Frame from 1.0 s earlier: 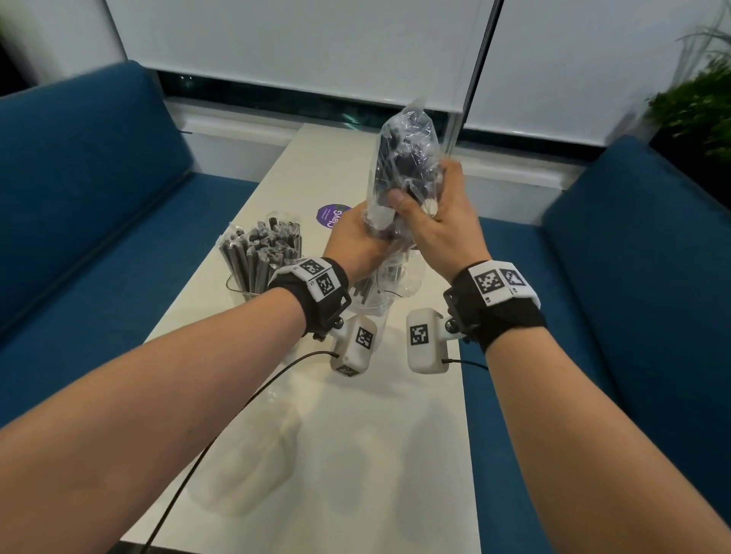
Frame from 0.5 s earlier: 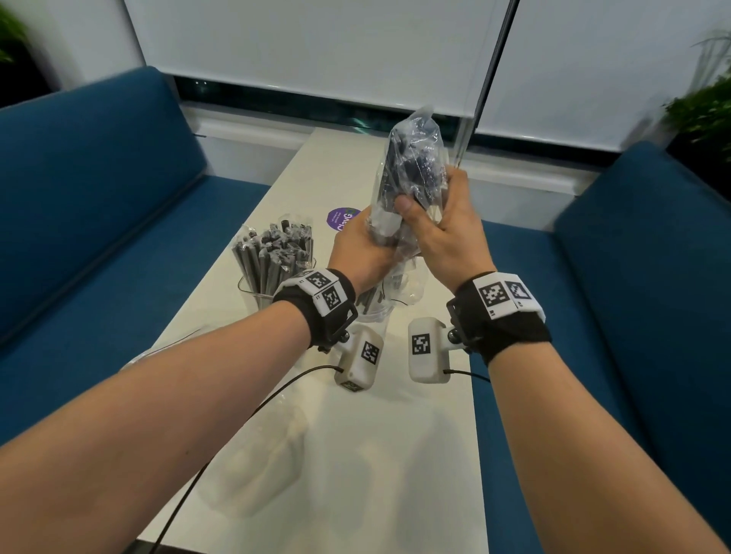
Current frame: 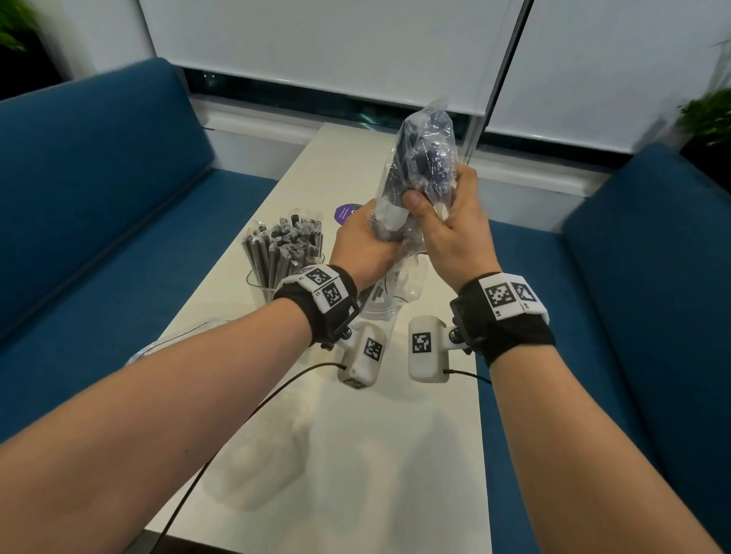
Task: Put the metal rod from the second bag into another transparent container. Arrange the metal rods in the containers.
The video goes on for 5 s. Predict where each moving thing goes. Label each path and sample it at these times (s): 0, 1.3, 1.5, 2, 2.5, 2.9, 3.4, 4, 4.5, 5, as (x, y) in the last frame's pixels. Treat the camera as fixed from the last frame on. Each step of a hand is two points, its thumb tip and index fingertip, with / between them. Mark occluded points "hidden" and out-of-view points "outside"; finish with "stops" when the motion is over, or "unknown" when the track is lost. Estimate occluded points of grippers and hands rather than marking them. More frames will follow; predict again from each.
bundle of wrapped metal rods: (413, 194) (386, 281) (382, 284) (344, 349) (344, 349) (344, 349) (344, 349) (344, 349) (344, 349) (385, 304)
clear plastic bag: (417, 183) (391, 253) (394, 247) (399, 251) (408, 241) (436, 208) (480, 232) (402, 443) (373, 475) (373, 475)
left hand: (422, 235)/(405, 215) (402, 289)/(379, 249) (376, 275)/(372, 230) (373, 243)/(382, 199) (386, 257)/(371, 200) (364, 227)/(362, 169) (425, 293)/(410, 259) (349, 448)/(339, 390) (342, 384)/(334, 343) (380, 297)/(368, 237)
right hand: (411, 193)/(438, 167) (390, 263)/(402, 239) (394, 252)/(407, 226) (414, 222)/(417, 208) (431, 230)/(425, 228) (473, 188)/(469, 185) (441, 352)/(435, 351) (435, 484)/(457, 450) (465, 428)/(474, 398) (404, 275)/(400, 253)

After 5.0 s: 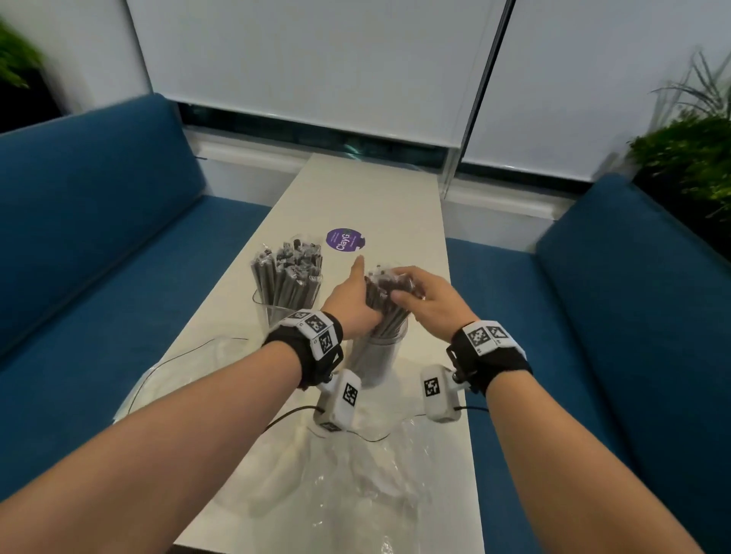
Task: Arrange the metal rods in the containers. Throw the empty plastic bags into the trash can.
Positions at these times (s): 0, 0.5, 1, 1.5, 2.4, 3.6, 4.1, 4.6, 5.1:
left hand: (375, 312)/(362, 258) (380, 328)/(362, 275) (373, 331)/(362, 288) (375, 324)/(381, 295) (397, 321)/(387, 276) (279, 298)/(279, 240) (257, 301)/(277, 263) (269, 277)/(275, 248) (267, 284)/(270, 253)
right hand: (396, 291)/(392, 272) (388, 324)/(396, 287) (392, 342)/(408, 291) (403, 307)/(405, 295) (400, 322)/(411, 287) (273, 299)/(298, 256) (276, 313)/(307, 249) (292, 292)/(305, 258) (291, 305)/(302, 271)

